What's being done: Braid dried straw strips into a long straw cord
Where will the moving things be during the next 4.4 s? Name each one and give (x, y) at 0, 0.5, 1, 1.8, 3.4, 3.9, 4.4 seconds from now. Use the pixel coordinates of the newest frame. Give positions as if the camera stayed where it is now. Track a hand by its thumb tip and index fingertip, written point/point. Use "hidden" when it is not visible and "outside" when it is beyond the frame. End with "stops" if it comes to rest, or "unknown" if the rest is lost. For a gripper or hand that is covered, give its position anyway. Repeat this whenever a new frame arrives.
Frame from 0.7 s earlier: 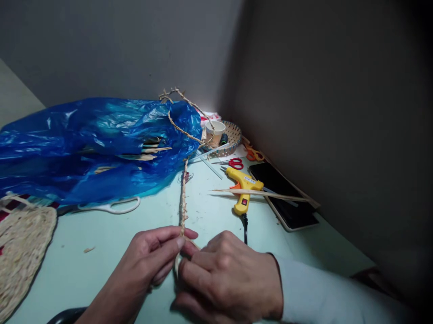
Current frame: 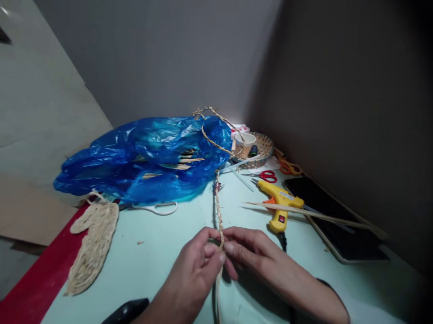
left hand: (232, 247)/(226, 247) (216, 250)/(222, 262) (223, 271)/(228, 273) (231, 249)/(228, 253) (228, 249)/(219, 249) unknown
right hand: (221, 243)/(223, 264) (223, 249)/(227, 264) (218, 249)/(223, 265) (231, 255)/(226, 265) (226, 254)/(231, 275) (227, 252)/(216, 258) (228, 253)/(218, 270)

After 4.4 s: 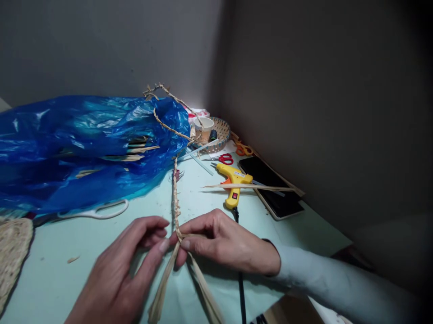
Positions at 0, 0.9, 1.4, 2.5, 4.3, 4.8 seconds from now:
braided straw cord: (175, 192) (174, 198) (173, 197) (174, 199) (172, 192) (166, 182)
left hand: (174, 238)/(170, 233) (185, 247)/(189, 241) (183, 254)/(184, 231) (169, 259)/(172, 259) unknown
right hand: (178, 243)/(169, 263) (189, 296)/(173, 283) (168, 251)/(171, 244) (178, 256)/(171, 263) (173, 176)/(175, 177) (175, 175)/(179, 172)

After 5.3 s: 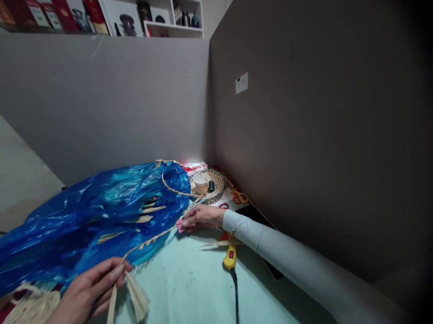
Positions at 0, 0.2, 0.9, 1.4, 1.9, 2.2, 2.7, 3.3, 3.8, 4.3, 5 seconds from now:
braided straw cord: (166, 234) (165, 230) (183, 191) (180, 194) (179, 195) (179, 194) (177, 195) (177, 196) (179, 194) stops
right hand: (178, 228)/(181, 228) (181, 227)/(183, 226) (181, 227)/(185, 225) (180, 225)/(185, 221) (180, 224)/(186, 222) (182, 225)/(187, 222) (186, 242)/(185, 248) (180, 248)/(180, 258) (180, 247)/(179, 256) (185, 248)/(181, 257) (192, 244)/(192, 253)

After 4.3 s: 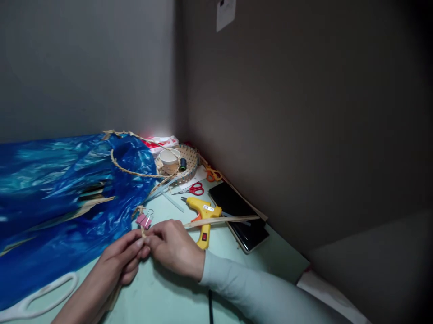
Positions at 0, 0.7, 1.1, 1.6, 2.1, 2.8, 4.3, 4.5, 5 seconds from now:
dried straw strip: (220, 220) (220, 220) (220, 220) (193, 225) (184, 220) (154, 239) stops
left hand: (155, 239)/(149, 242) (148, 236)/(144, 244) (147, 238)/(146, 242) (150, 241)/(146, 244) (148, 241)/(145, 246) (147, 237)/(146, 240) (149, 238)/(148, 246) (148, 237)/(151, 242) (150, 232)/(155, 231)
right hand: (149, 240)/(144, 252) (158, 235)/(158, 245) (167, 226)/(169, 234) (203, 224)/(203, 227) (194, 226)/(192, 229) (165, 237)/(169, 244) (162, 240)/(168, 250) (162, 242)/(168, 251) (157, 244)/(165, 253)

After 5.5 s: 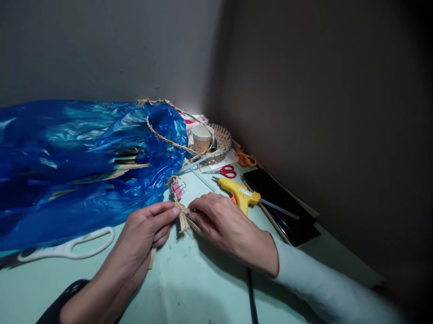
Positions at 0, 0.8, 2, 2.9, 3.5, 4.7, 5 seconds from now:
dried straw strip: (195, 227) (185, 213) (240, 280) (245, 274) hidden (183, 278) (187, 299)
left hand: (186, 209)/(182, 210) (182, 208)/(182, 215) (178, 228)/(187, 220) (192, 208)/(186, 216) (187, 211)/(184, 223) (183, 226)/(174, 220) (184, 230)/(185, 231)
right hand: (192, 213)/(193, 215) (178, 237)/(181, 244) (180, 208)/(181, 225) (184, 213)/(178, 229) (187, 233)/(183, 231) (182, 217)/(178, 227) (184, 216)/(182, 232)

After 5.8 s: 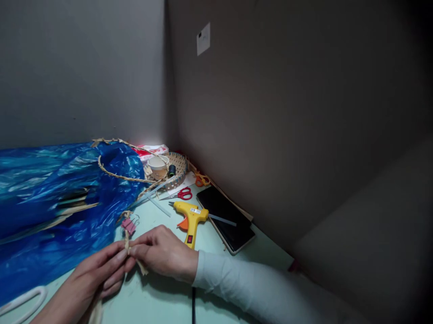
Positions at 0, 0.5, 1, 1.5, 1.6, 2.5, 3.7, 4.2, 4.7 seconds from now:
braided straw cord: (129, 179) (128, 179) (119, 181) stops
dried straw strip: (98, 310) outside outside outside outside hidden (131, 315) (132, 305) (132, 308)
left hand: (140, 252)/(136, 245) (134, 255)/(129, 255) (133, 248)/(119, 274) (128, 252)/(124, 264) (128, 252)/(124, 266) (131, 276)/(134, 288) (135, 252)/(129, 260) stops
right hand: (132, 250)/(119, 266) (138, 255)/(142, 259) (127, 260)/(136, 265) (118, 270)/(126, 263) (126, 251)/(128, 248) (126, 258)/(125, 267) (132, 256)/(132, 262) (210, 186)/(209, 189) (221, 192)/(217, 195)

